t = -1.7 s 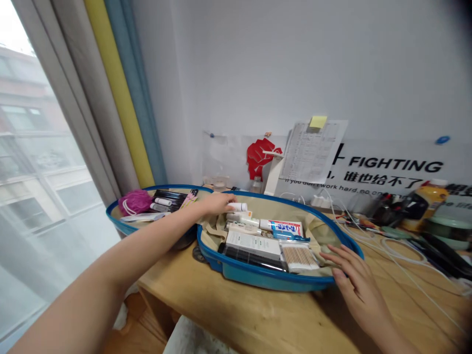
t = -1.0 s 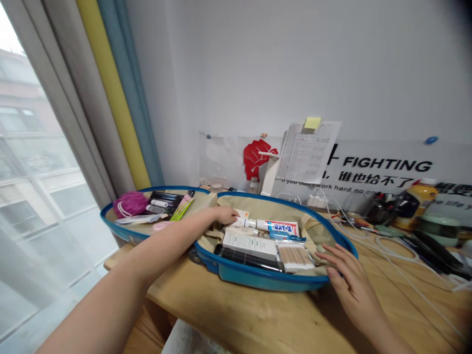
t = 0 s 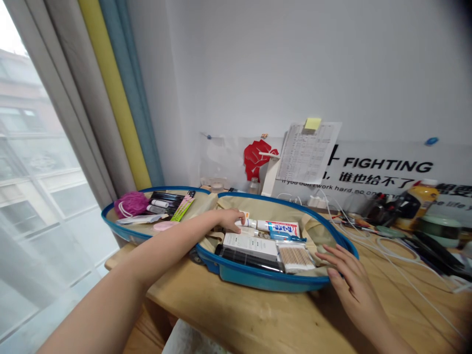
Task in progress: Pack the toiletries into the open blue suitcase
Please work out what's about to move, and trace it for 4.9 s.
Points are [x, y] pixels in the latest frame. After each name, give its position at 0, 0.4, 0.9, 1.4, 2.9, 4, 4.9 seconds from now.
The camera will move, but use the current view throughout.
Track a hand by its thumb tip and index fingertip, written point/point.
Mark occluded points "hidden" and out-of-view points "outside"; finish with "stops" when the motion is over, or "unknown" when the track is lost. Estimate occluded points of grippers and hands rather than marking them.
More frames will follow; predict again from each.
small white tube: [156, 209] [156, 209] [156, 209] [156, 209] [156, 208] [240, 215] [236, 219]
left hand: [238, 232]/[242, 224] [238, 234]/[246, 227] [239, 235]/[245, 227] [239, 222]/[246, 224] [153, 212]/[160, 207] [239, 215]/[241, 211] [209, 180]/[212, 182]

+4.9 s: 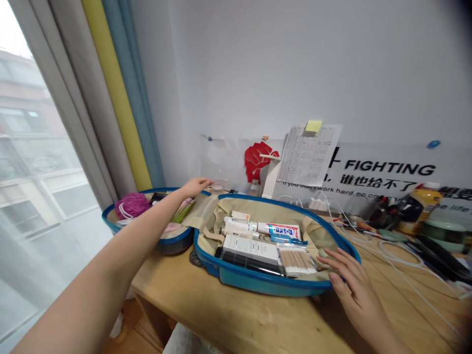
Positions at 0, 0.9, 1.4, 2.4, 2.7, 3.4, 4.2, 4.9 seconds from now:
small white tube: hidden [162, 201] [232, 199] [241, 215] [240, 216] [240, 216] [240, 216] hidden
pink oval sponge: [172, 227] [172, 227] [172, 227] [172, 227] hidden hidden [233, 208] [241, 212]
left hand: [210, 182]/[212, 184] [162, 204]/[162, 203] [228, 201]/[232, 198] [238, 213]/[240, 213] [230, 200]/[230, 203] unknown

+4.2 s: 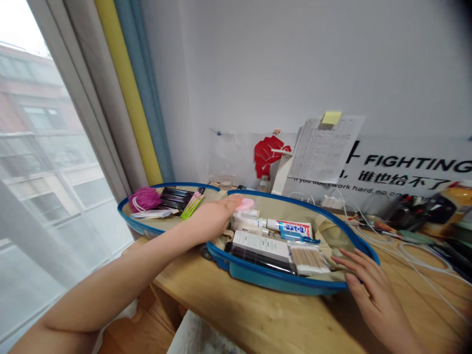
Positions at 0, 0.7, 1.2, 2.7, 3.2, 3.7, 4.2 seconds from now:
pink oval sponge: [244, 205] [251, 208] [249, 213] stops
slim green and pink packet: [192, 205] [192, 205] [192, 205] [221, 190] [256, 235] stops
left hand: [227, 216]/[242, 200] [246, 214]/[251, 203] [261, 224]/[257, 208] [216, 202]/[213, 196] [244, 240]/[247, 232] [243, 237]/[245, 231] [236, 210]/[236, 204]

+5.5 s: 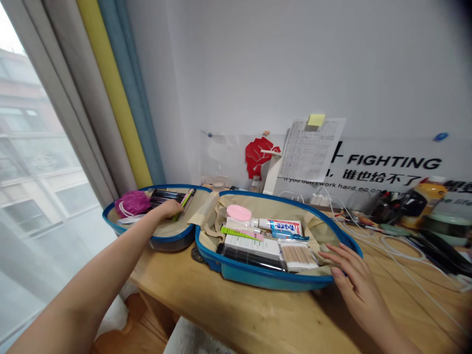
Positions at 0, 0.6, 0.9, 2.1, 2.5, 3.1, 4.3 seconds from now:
slim green and pink packet: [183, 203] [249, 239] [247, 240] [241, 237] stops
slim green and pink packet: hidden [182, 206] [182, 206] [184, 202] [184, 202] [200, 194] [246, 244]
left hand: [182, 209]/[181, 212] [233, 242]/[237, 234] [232, 241]/[236, 234] [181, 214]/[173, 213] [183, 219]/[174, 215] [194, 202]/[192, 202] [233, 245]/[235, 237]

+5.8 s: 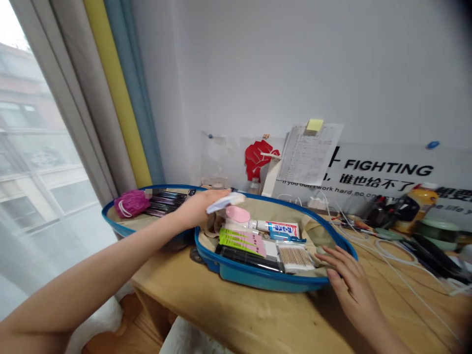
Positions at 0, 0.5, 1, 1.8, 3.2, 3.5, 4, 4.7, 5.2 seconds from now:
flat white packet: [226, 203] [274, 229] [269, 233] stops
magenta bath pouf: [132, 204] [132, 204] [132, 204] [140, 202] [306, 226] stops
multipack of dark toothbrushes: [167, 204] [167, 204] [167, 204] [167, 204] [167, 204] [167, 204] [171, 202] [174, 196] [210, 197]
left hand: [219, 205]/[230, 193] [263, 230]/[278, 226] [250, 233]/[271, 227] [139, 201]/[135, 199] [281, 213]/[286, 197] [204, 195]/[210, 184] [160, 218]/[167, 206] [158, 203]/[161, 198] [190, 196]/[203, 190]

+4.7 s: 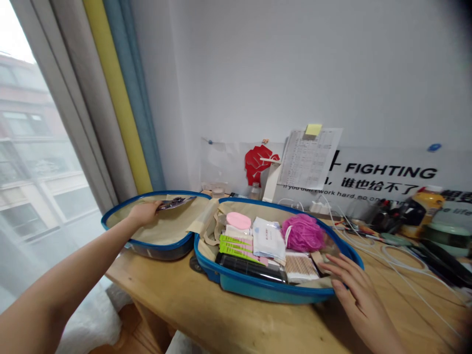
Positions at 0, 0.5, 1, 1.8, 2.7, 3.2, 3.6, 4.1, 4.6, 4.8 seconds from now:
multipack of dark toothbrushes: [173, 204] [208, 205] [241, 237] [276, 236] [276, 236] [276, 236] [276, 236] [277, 233] stops
blue suitcase with beige lining: [237, 251] [237, 251] [237, 251] [237, 251] [237, 242] [252, 242] [251, 242] [258, 242] stops
left hand: [157, 210]/[161, 204] [189, 203]/[203, 197] [224, 226]/[240, 226] [191, 228]/[198, 217] [190, 264]/[196, 256] [225, 271]/[231, 264] [195, 276]/[204, 262] [162, 272]/[171, 257] stops
right hand: [332, 281]/[319, 266] [331, 280]/[318, 265] [331, 281]/[318, 265] [332, 280]/[319, 265] [331, 289]/[319, 272] [366, 281]/[352, 267] [320, 246]/[318, 240] [287, 232]/[294, 232] [285, 238]/[295, 234] [287, 232]/[297, 230]

